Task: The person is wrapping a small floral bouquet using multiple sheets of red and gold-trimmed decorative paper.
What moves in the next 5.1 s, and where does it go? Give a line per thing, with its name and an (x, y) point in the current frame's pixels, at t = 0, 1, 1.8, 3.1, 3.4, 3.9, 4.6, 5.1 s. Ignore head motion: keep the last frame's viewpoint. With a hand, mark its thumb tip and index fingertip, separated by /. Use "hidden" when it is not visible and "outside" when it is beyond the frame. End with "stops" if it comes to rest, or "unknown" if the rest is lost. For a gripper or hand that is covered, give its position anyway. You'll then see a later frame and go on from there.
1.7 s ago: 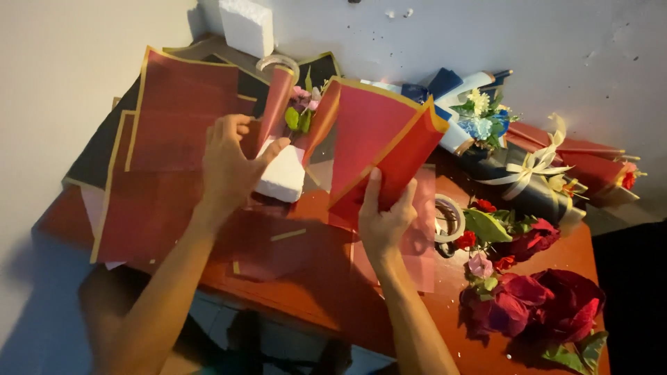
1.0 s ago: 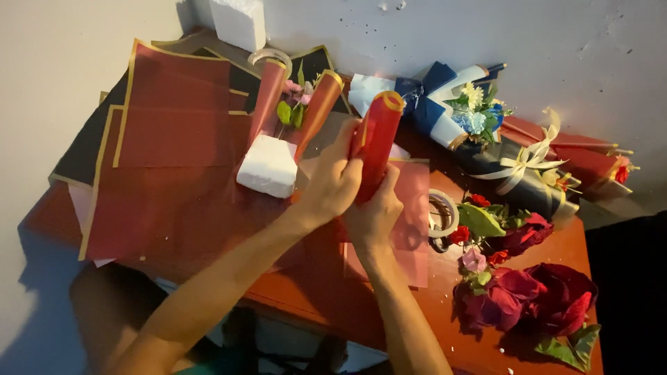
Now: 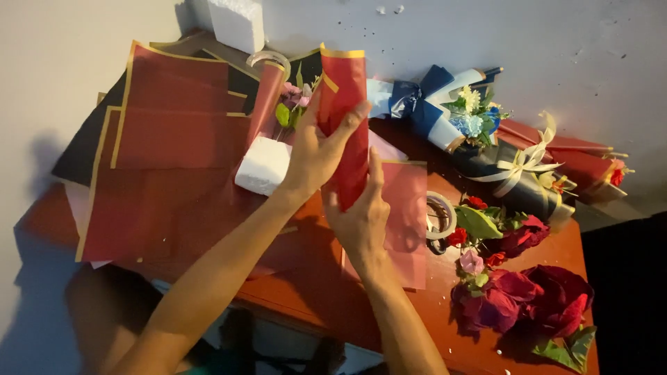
red gold-trimmed wrapping sheet: (345, 127) (374, 153) (390, 122) (384, 212) (377, 218) (380, 193) (384, 128) (386, 134)
left hand: (373, 106)/(346, 74) (404, 146)/(390, 95) (429, 126)/(414, 110) (400, 144)/(383, 134) (382, 208)/(381, 206) (375, 169)/(372, 189) (376, 129)/(371, 116) (383, 126)/(364, 99)
right hand: (331, 187)/(376, 152) (368, 176)/(379, 182) (348, 187)/(394, 150) (406, 174)/(411, 161) (443, 174)/(447, 149) (418, 158)/(420, 147) (361, 181)/(361, 168) (351, 176)/(357, 169)

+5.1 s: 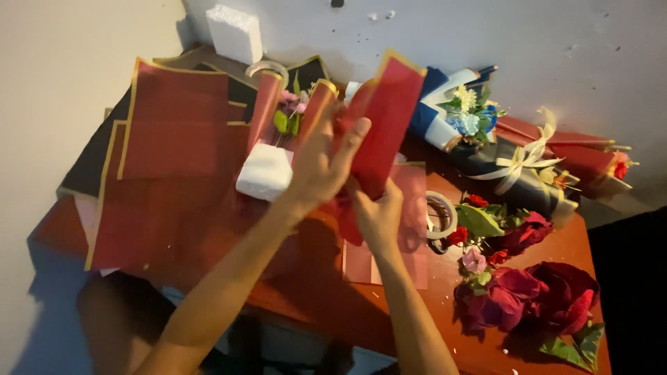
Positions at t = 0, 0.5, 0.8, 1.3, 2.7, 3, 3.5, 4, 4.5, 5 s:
red gold-trimmed wrapping sheet: (379, 135) (389, 139) (395, 140) (427, 140) (408, 154) (393, 139) (404, 145) (364, 153) (407, 149) (416, 152)
pink flower bouquet on foam base: (282, 131) (291, 134) (298, 141) (360, 102) (360, 93) (352, 86) (347, 93) (361, 92) (371, 100) (355, 95)
left hand: (373, 127)/(356, 102) (292, 168)/(256, 162) (300, 177)/(266, 172) (338, 198)/(336, 153) (339, 167)/(332, 134) (336, 159)/(328, 131) (332, 160)/(325, 132) (335, 167)/(331, 135) (348, 179)/(342, 136) (336, 172)/(330, 137)
right hand: (348, 179)/(353, 171) (351, 169)/(356, 167) (360, 167)/(365, 167) (377, 174)/(377, 168) (365, 181)/(365, 171) (369, 176)/(367, 174) (348, 193)/(361, 173) (359, 191)/(380, 162) (362, 178)/(356, 177) (372, 177)/(355, 182)

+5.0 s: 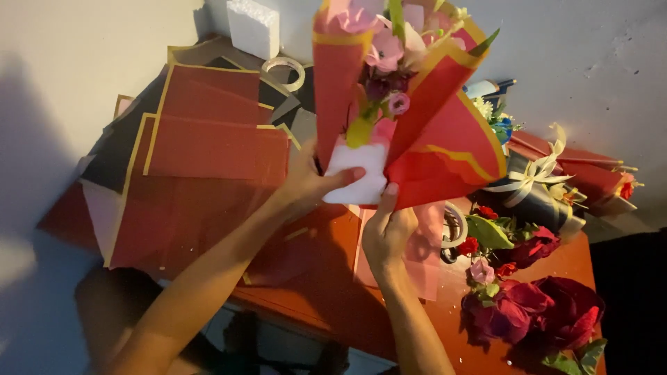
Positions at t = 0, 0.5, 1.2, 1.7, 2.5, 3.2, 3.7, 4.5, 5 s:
red gold-trimmed wrapping sheet: (443, 165) (432, 166) (435, 177) (430, 153) (446, 142) (419, 153) (409, 152) (398, 151) (405, 173)
pink flower bouquet on foam base: (384, 102) (377, 107) (401, 120) (370, 104) (359, 104) (375, 104) (391, 107) (371, 106) (392, 113)
left hand: (359, 179)/(355, 143) (355, 180)/(355, 141) (368, 186)/(361, 146) (356, 170)/(348, 145) (346, 177)/(345, 156) (346, 184)/(347, 148) (365, 179)/(359, 135) (357, 169)/(347, 126) (364, 184)/(361, 134)
right hand: (397, 186)/(377, 189) (395, 183)/(383, 189) (366, 200)/(372, 178) (388, 206)/(401, 169) (406, 173)/(403, 167) (385, 181)/(380, 177) (380, 200)/(384, 184) (370, 194)/(368, 206) (364, 200)/(361, 191)

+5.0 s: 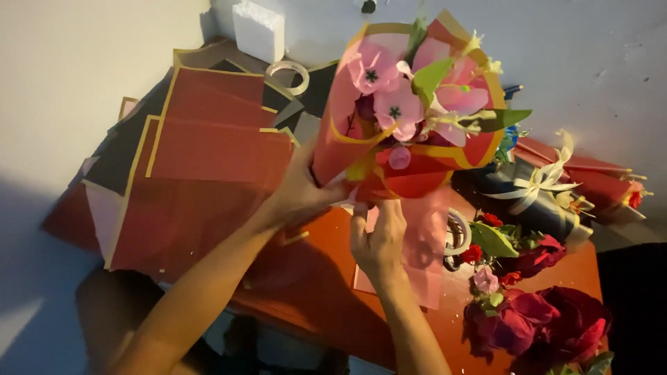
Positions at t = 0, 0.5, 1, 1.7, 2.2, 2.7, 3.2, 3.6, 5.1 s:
red gold-trimmed wrapping sheet: (409, 179) (394, 154) (391, 156) (412, 167) (431, 179) (418, 189) (396, 205) (394, 197) (445, 189)
pink flower bouquet on foam base: (396, 120) (370, 99) (382, 104) (412, 115) (397, 114) (381, 123) (391, 126) (394, 128) (409, 123)
left hand: (367, 190)/(364, 141) (366, 185)/(361, 152) (366, 182)/(363, 144) (383, 195)/(356, 146) (398, 210)/(395, 180) (361, 178)/(375, 167) (398, 223)/(384, 183) (392, 220)/(375, 179) (367, 188)/(370, 164)
right hand: (366, 207)/(364, 197) (352, 203)/(396, 159) (363, 203)/(384, 179) (360, 193)/(404, 169) (358, 204)/(386, 185) (343, 203)/(375, 180) (358, 211)/(388, 188) (354, 208)/(388, 182) (359, 204)/(391, 192)

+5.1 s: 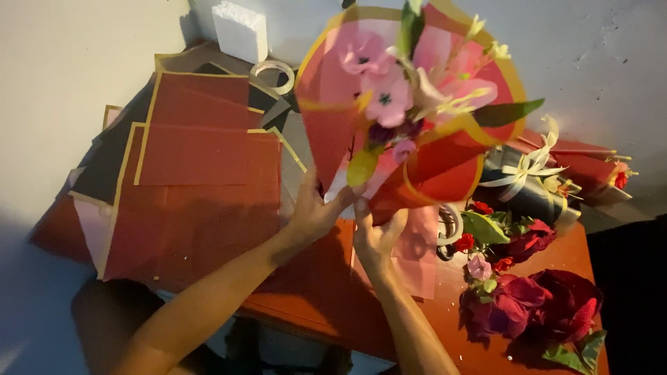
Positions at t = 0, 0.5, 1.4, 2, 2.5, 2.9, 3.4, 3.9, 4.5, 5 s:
red gold-trimmed wrapping sheet: (432, 179) (422, 181) (427, 185) (435, 156) (435, 153) (414, 176) (418, 183) (414, 191) (434, 183) (393, 146)
pink flower bouquet on foam base: (391, 115) (393, 116) (397, 120) (367, 108) (367, 103) (388, 117) (394, 123) (404, 124) (418, 123) (364, 100)
left hand: (353, 181)/(356, 158) (353, 182)/(342, 154) (365, 194)/(360, 160) (360, 176)/(342, 137) (351, 181)/(339, 149) (365, 184)/(339, 141) (359, 186)/(340, 148) (369, 188)/(355, 153) (381, 221)/(367, 155) (362, 186)/(346, 134)
right hand: (349, 199)/(380, 185) (371, 196)/(377, 167) (378, 197)/(389, 171) (393, 180)/(389, 175) (400, 183)/(405, 188) (372, 191)/(386, 178) (386, 181)/(378, 182) (375, 189)/(372, 195) (397, 188)/(388, 200) (357, 190)/(387, 149)

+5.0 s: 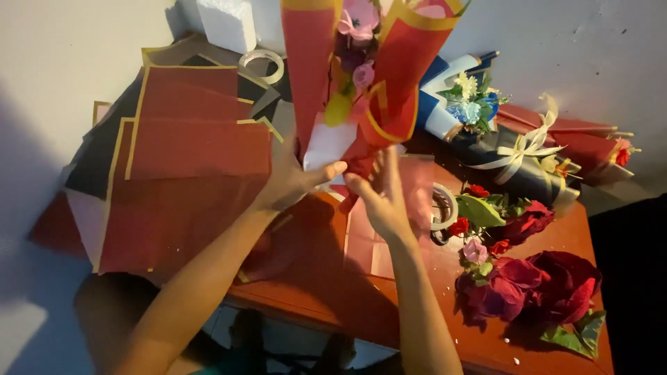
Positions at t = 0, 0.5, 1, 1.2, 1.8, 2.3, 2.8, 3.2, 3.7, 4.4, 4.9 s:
red gold-trimmed wrapping sheet: (384, 130) (380, 143) (376, 134) (380, 143) (373, 128) (377, 117) (401, 132) (421, 129) (394, 143) (385, 171) (353, 203)
pink flower bouquet on foam base: (349, 83) (352, 79) (347, 82) (352, 86) (328, 85) (269, 75) (297, 89) (346, 107) (323, 100) (286, 121) (278, 111)
left hand: (350, 171)/(333, 119) (341, 170)/(332, 126) (342, 156)/(334, 124) (346, 157)/(334, 127) (332, 134)/(317, 119) (287, 101)/(283, 121) (305, 120)/(308, 130) (342, 151)/(339, 132) (339, 137)/(329, 124) (295, 126)/(255, 131) (334, 149)/(341, 147)
right hand: (348, 177)/(377, 134) (341, 193)/(375, 143) (326, 189)/(361, 138) (322, 191)/(357, 140) (339, 183)/(347, 157) (382, 159)/(383, 145) (407, 145)/(394, 141) (397, 153)/(422, 144) (421, 158)/(420, 150) (428, 164)/(425, 158) (371, 184)/(370, 164)

